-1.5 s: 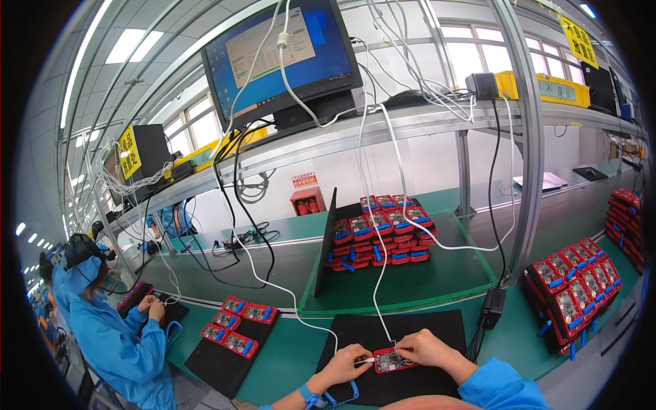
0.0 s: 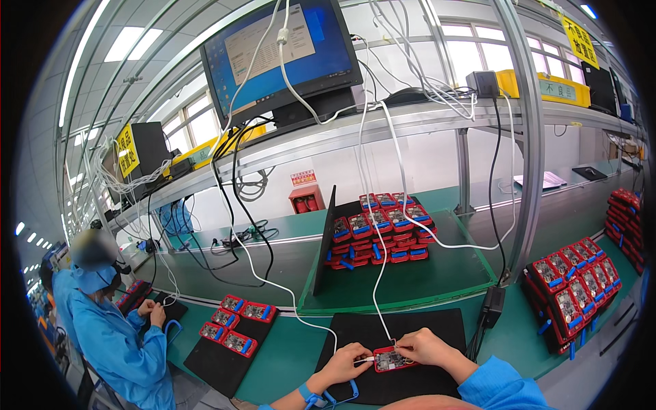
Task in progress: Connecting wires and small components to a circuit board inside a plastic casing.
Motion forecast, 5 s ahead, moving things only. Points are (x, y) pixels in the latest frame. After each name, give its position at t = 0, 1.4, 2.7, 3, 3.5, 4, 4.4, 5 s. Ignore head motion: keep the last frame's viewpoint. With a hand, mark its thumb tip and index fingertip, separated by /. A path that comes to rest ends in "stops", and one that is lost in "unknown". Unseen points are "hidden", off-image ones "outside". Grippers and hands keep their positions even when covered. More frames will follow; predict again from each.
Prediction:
circuit board in red casing: (396, 358) (402, 356) (348, 202) hidden hidden hidden hidden hidden
circuit board in red casing: (240, 343) (240, 343) hidden hidden hidden (240, 344) (248, 337) (398, 357)
white cable with probe wires: (393, 342) (442, 302) (443, 309) (440, 309) (434, 312) (441, 307) (436, 309) (413, 328)
right hand: (397, 352)/(396, 348) (438, 306)/(437, 301) (439, 315)/(443, 307) (438, 314)/(442, 307) (440, 315)/(443, 309) (441, 313)/(438, 305) (436, 313)/(436, 306) (413, 332)/(412, 328)

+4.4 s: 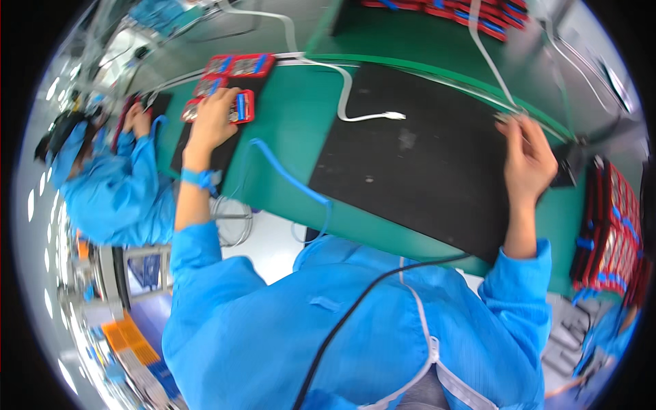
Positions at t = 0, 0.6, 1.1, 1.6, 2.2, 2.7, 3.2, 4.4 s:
circuit board in red casing: (232, 107) (443, 157) (438, 159) (441, 166) stops
white cable with probe wires: (512, 117) (475, 126) (457, 134) (447, 138) stops
left hand: (232, 120)/(243, 89) (431, 166)/(450, 132) (407, 172)/(426, 133) (435, 151)/(436, 146) (431, 150)/(433, 146) (429, 152)/(433, 144) (430, 151)/(434, 144) (436, 153)/(436, 146)
right hand: (510, 122)/(512, 113) (474, 132)/(474, 124) (456, 142)/(457, 134) (449, 147)/(451, 140) stops

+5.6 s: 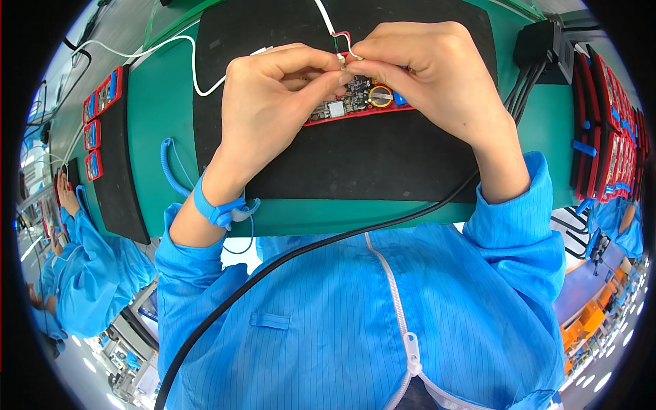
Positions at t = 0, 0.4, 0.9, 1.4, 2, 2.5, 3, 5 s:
circuit board in red casing: (359, 92) (359, 92) (359, 92) (359, 92) (350, 89) (346, 87) (349, 82) (342, 78)
white USB cable: (260, 51) (260, 51) (260, 51) (260, 51) (254, 59) (276, 82) (281, 90) (285, 86)
right hand: (357, 66)/(357, 56) (357, 67)/(357, 56) (360, 70)/(360, 61) (357, 71)/(356, 62) (353, 76)/(358, 65) (358, 78)/(358, 66) (359, 73)/(354, 63) (348, 73)/(348, 66)

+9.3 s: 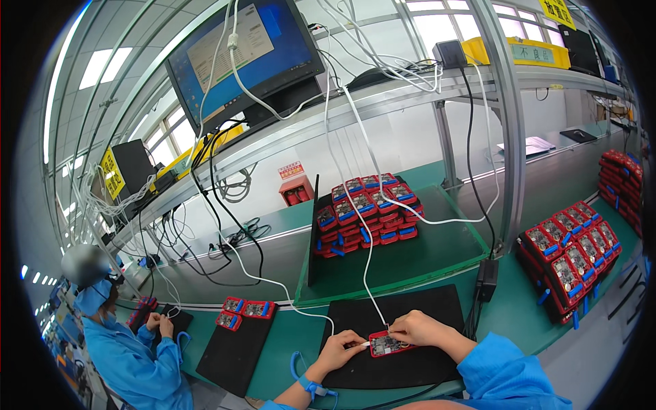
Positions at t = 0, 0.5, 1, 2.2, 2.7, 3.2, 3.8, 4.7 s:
circuit board in red casing: (392, 342) (392, 343) (392, 343) (402, 340) (373, 248) (322, 184) hidden hidden
white cable with probe wires: (388, 328) (389, 329) (388, 328) (427, 284) (441, 279) (439, 287) (435, 294) (432, 293)
black foam sheet: (313, 230) (313, 230) (313, 230) (313, 230) (313, 230) (313, 230) (313, 230) (326, 197)
right hand: (391, 336)/(391, 333) (391, 337)/(391, 334) (391, 337)/(391, 334) (424, 289)/(422, 286) (437, 283)/(439, 277) (436, 291)/(438, 283) (431, 299)/(434, 290) (429, 298)/(432, 290)

